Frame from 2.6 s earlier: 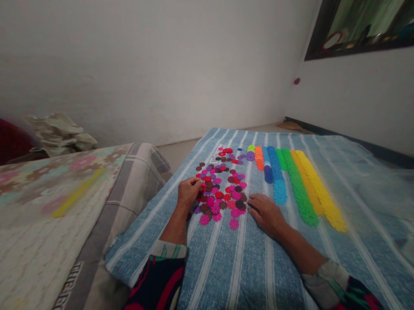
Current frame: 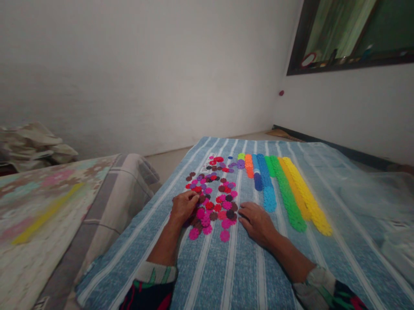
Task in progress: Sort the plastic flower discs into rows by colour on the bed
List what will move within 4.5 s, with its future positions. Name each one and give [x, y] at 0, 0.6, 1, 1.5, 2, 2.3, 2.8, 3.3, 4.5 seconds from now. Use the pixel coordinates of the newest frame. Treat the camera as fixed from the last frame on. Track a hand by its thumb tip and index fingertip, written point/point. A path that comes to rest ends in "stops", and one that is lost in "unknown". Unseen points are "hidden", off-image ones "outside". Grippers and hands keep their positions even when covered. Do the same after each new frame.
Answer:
left hand: [198, 196]/[201, 199] [199, 196]/[201, 199] [199, 195]/[200, 199] [185, 189]/[187, 190] [179, 190]/[180, 190] [179, 191]/[181, 191] [179, 191]/[181, 190] [180, 191]/[182, 191] [184, 192]/[187, 192]
right hand: [240, 218]/[238, 218] [240, 218]/[238, 217] [240, 217]/[238, 217] [245, 212]/[241, 209] [245, 216]/[242, 216] [243, 214]/[241, 215] [228, 214]/[224, 208] [230, 212]/[227, 208] [228, 215]/[227, 210]

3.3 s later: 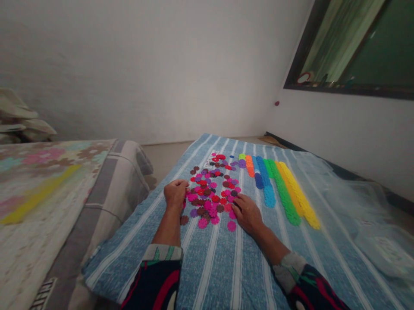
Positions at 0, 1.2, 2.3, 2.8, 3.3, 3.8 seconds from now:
left hand: [187, 182]/[188, 182] [191, 183]/[193, 184] [208, 188]/[208, 192] [216, 197]/[213, 200] [216, 199]/[213, 201] [214, 200]/[215, 200]

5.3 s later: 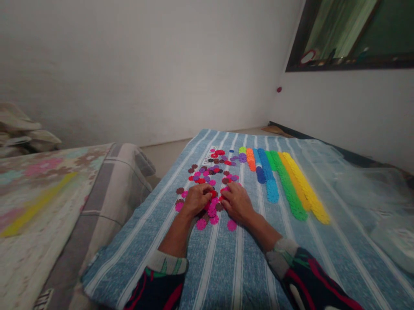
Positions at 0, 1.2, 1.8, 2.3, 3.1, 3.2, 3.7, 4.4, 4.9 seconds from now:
bunch of red flower discs: [213, 194] [209, 191] [212, 191] [214, 187] stops
left hand: [213, 194]/[214, 196] [210, 193]/[213, 194] [213, 192]/[214, 191] [216, 189]/[215, 186] stops
right hand: [222, 200]/[223, 199] [221, 195]/[223, 195] [220, 189]/[221, 190] [216, 186]/[216, 186] stops

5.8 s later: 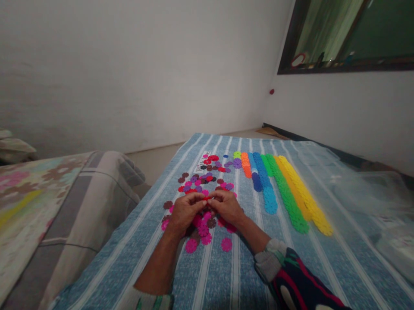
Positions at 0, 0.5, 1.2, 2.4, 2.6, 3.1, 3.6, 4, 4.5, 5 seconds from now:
bunch of red flower discs: [207, 199] [207, 198] [201, 199] [200, 201] [205, 201] [192, 195] [163, 192] [163, 194] [166, 193] [170, 193]
right hand: [208, 202]/[206, 202] [208, 201]/[207, 201] [205, 202]/[204, 202] [210, 201]/[209, 202] [209, 201]/[207, 201] [220, 189]/[218, 191] [234, 183]/[233, 186] [218, 204]/[213, 201] [221, 200]/[216, 200] [224, 193]/[219, 192]

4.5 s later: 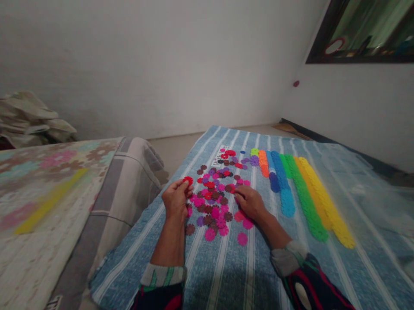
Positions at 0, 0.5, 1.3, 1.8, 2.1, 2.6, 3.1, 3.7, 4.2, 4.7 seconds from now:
bunch of red flower discs: [188, 182] [191, 182] [194, 182] [195, 182] [196, 182] [198, 183] [200, 183] [202, 184] stops
small bunch of pinkish-red flower discs: [230, 153] [230, 153] [230, 153] [230, 153] [230, 153] [227, 153] [227, 153] [227, 152] [225, 152] [222, 150]
left hand: [189, 182]/[185, 181] [193, 182]/[189, 181] [196, 182]/[193, 181] [197, 182]/[194, 181] [198, 182]/[195, 181] [200, 182]/[198, 183] [202, 183]/[200, 183] [205, 183]/[202, 185] stops
right hand: [237, 194]/[232, 193] [241, 188]/[236, 187] [207, 200]/[209, 189] [209, 194]/[213, 188] [215, 184]/[218, 187] [231, 151]/[231, 150] [229, 154]/[231, 153] [227, 152]/[232, 152] [227, 153]/[228, 151] [224, 151]/[221, 151]

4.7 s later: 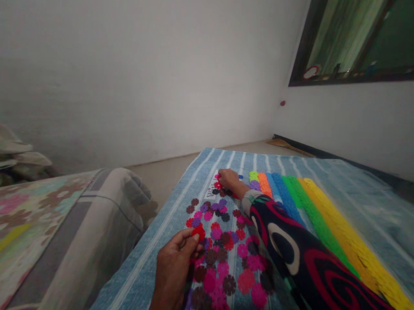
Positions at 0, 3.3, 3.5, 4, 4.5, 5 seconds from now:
small bunch of pinkish-red flower discs: [219, 177] [270, 204] stops
right hand: [222, 177]/[219, 177] [278, 192]/[266, 191] [281, 188]/[271, 184] [277, 202]/[274, 202] [278, 201]/[274, 201] [262, 194]/[258, 193]

